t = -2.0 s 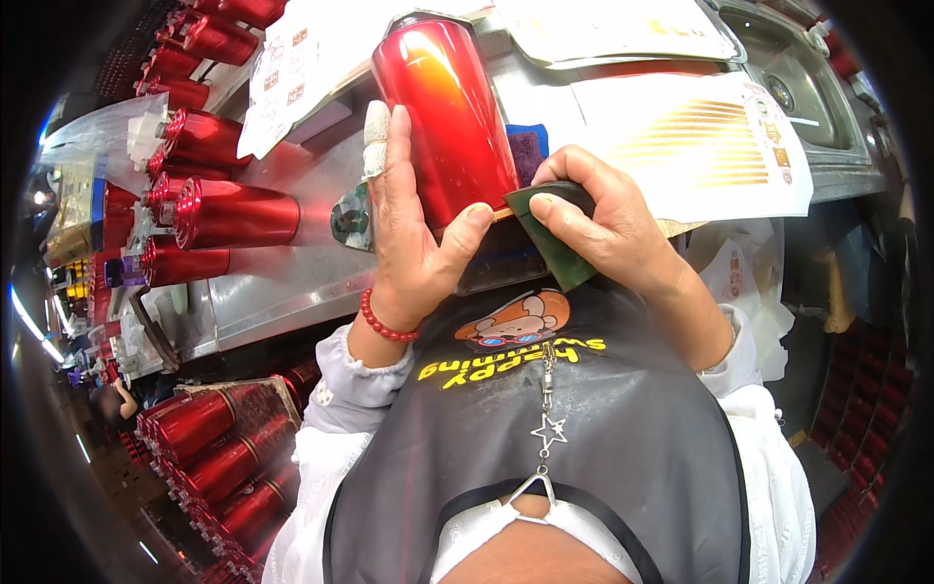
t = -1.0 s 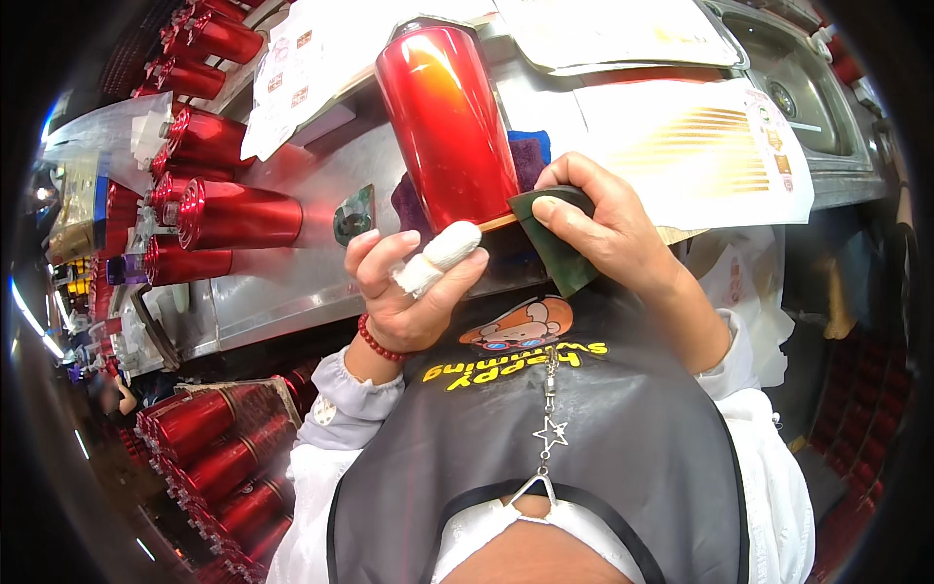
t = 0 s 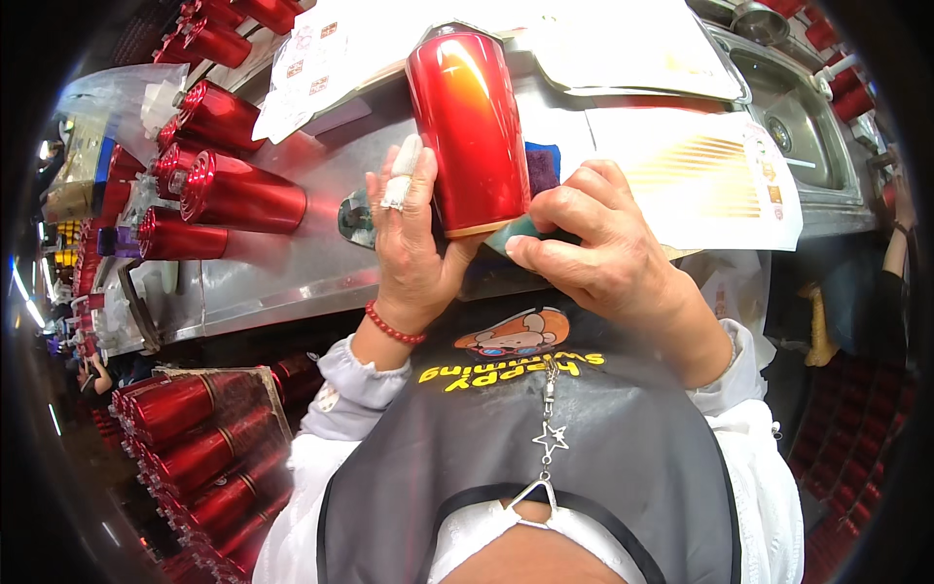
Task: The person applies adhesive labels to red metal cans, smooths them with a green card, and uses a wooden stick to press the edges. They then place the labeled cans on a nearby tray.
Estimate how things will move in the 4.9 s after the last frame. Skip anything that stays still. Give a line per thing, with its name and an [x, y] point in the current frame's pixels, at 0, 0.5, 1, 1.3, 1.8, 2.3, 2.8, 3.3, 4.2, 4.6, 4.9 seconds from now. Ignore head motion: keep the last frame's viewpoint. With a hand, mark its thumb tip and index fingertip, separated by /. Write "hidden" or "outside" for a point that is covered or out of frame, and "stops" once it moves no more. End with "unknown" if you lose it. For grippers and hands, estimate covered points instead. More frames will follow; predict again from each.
red metallic bottle: [468, 131] [473, 114] [466, 134] [474, 131] [507, 136] [520, 142] [515, 140] [526, 151] [472, 129] stops
green smoothing card: [514, 237] [539, 224] [535, 229] [550, 225] hidden hidden hidden hidden hidden hidden hidden
clear label with gold print: hidden hidden hidden hidden [362, 29] [362, 29] [348, 37] [351, 36] [343, 30] [376, 32] [381, 34]
left hand: [487, 226]/[446, 153] [519, 223]/[516, 148] [487, 231]/[423, 160] [508, 230]/[425, 146] [518, 249]/[459, 148] [522, 256]/[477, 152] [486, 215]/[479, 151] [482, 221]/[487, 171] [307, 104]/[280, 76] [349, 39]/[350, 41] [349, 40]/[345, 43]
right hand: [538, 260]/[528, 247] [556, 249]/[544, 242] [552, 252]/[538, 237] [567, 246]/[559, 233] outside/[363, 11] outside [349, 23]/[343, 18] [349, 14]/[345, 12] [303, 5]/outside [342, 11]/outside [350, 28]/[365, 16]

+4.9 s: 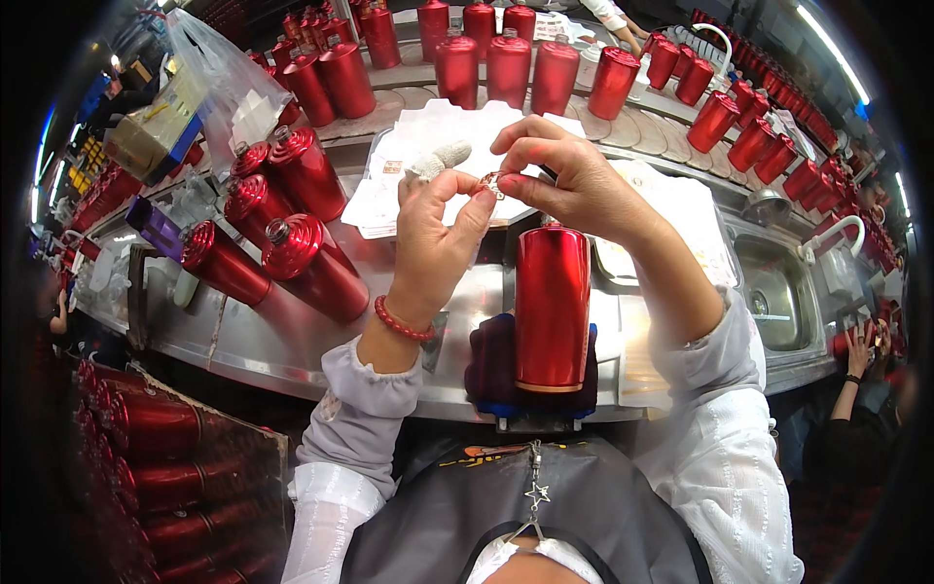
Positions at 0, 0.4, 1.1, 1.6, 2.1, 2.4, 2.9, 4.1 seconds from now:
green smoothing card: hidden hidden hidden hidden [559, 215] [547, 216] [582, 202] hidden
clear label with gold print: [493, 187] [499, 188] [510, 179] [510, 178] [499, 182] [508, 177] [497, 174] [502, 159]
left hand: [492, 199]/[484, 197] [500, 210]/[489, 184] [480, 213]/[462, 177] [508, 176]/[505, 167] [492, 165]/[493, 155] [514, 176]/[511, 159] [505, 161]/[500, 148] [492, 134]/[484, 126]
right hand: [499, 191]/[511, 183] [513, 179]/[524, 174] [532, 165]/[547, 163] [527, 189]/[527, 166] [521, 230]/[506, 192] [519, 221]/[486, 167] [543, 221]/[559, 215] [516, 146]/[530, 142]

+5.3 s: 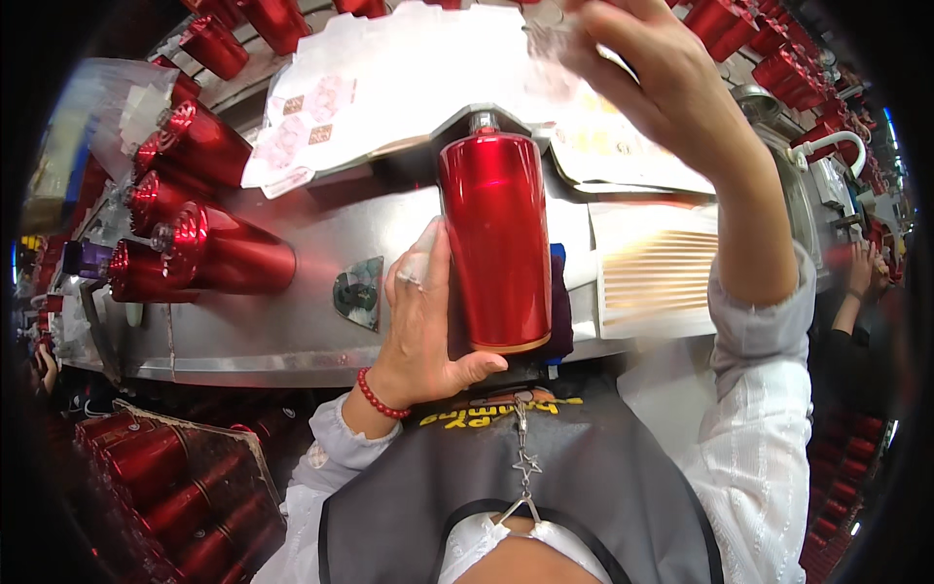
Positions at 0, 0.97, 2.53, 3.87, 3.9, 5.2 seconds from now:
clear label with gold print: [550, 58] [502, 241] stops
left hand: [509, 360]/[438, 228] [469, 309]/[436, 213] [491, 285]/[479, 201] [466, 280]/[442, 189] [458, 274]/[432, 187] [498, 302]/[481, 210]
right hand: [571, 64]/[585, 55] [512, 200]/[526, 189] [518, 267]/[512, 203] [532, 300]/[530, 229] [530, 299]/[527, 228] [524, 275]/[511, 209]

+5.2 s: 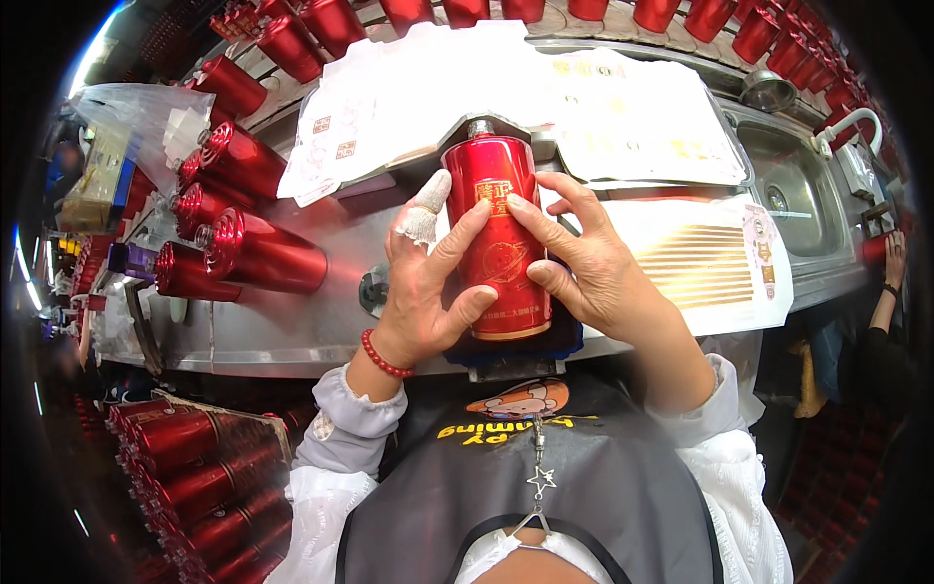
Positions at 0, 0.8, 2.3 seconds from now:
right hand: [528, 269]/[510, 206] [525, 259]/[508, 191] [541, 294]/[549, 189]

